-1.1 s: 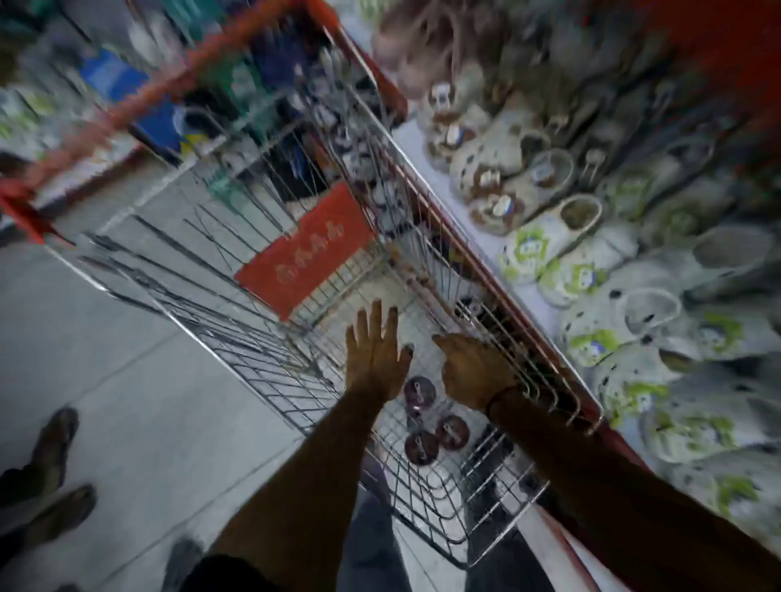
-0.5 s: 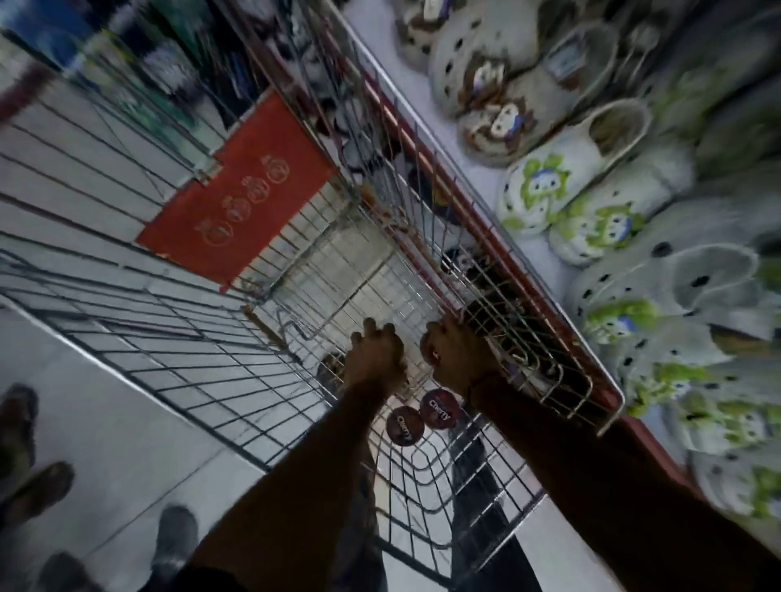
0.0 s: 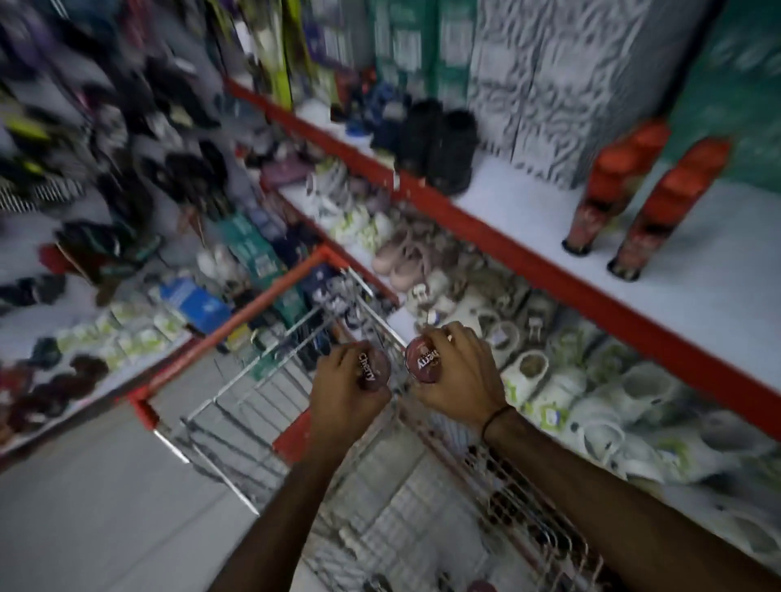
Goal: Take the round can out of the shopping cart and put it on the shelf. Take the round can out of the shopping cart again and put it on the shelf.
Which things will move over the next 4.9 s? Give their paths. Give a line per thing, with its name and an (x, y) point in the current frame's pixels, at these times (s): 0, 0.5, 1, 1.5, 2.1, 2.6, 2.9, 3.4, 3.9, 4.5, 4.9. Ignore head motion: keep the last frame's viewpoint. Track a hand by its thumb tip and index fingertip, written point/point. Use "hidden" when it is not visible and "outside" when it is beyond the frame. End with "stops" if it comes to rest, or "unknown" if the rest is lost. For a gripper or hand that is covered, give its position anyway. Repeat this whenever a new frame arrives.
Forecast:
round Cherry polish can: (372, 367) (678, 290) outside (776, 268) stops
round Cherry polish can: (423, 359) outside outside outside stops
round Cherry polish can: outside outside outside outside outside (433, 546) (420, 495) (475, 313) (766, 331) (764, 310) (760, 308)
round Cherry polish can: outside outside outside outside outside (466, 527) (457, 481) (572, 300) outside outside outside
left hand: (388, 388)/(374, 347) (673, 323)/(677, 279) (780, 292)/outside (730, 271)/(729, 254) (443, 562)/(436, 534) outside/(442, 568) (430, 521)/(414, 482) (496, 345)/(476, 299) (760, 359)/(737, 317) (737, 287)/(776, 264) (748, 284)/outside
right hand: (415, 381)/(429, 334) (747, 332)/outside outside outside (478, 572)/(471, 536) outside/(470, 558) (453, 505)/(457, 461) (550, 333)/(578, 274) outside outside outside

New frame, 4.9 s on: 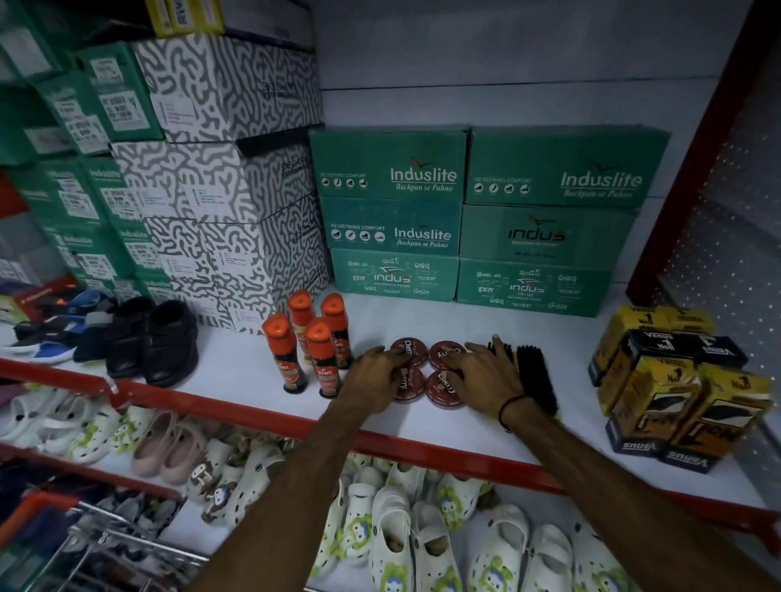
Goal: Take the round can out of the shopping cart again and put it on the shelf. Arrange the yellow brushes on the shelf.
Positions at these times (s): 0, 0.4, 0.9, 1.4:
yellow brush with black bristles: (505, 360) (505, 360) (500, 383) (502, 381)
left hand: (395, 371)/(408, 348) (396, 371)/(409, 350) (452, 366)/(462, 352) (496, 382)/(498, 360)
right hand: (447, 372)/(439, 358) (447, 372)/(442, 359) (501, 352)/(495, 331) (531, 379)/(524, 362)

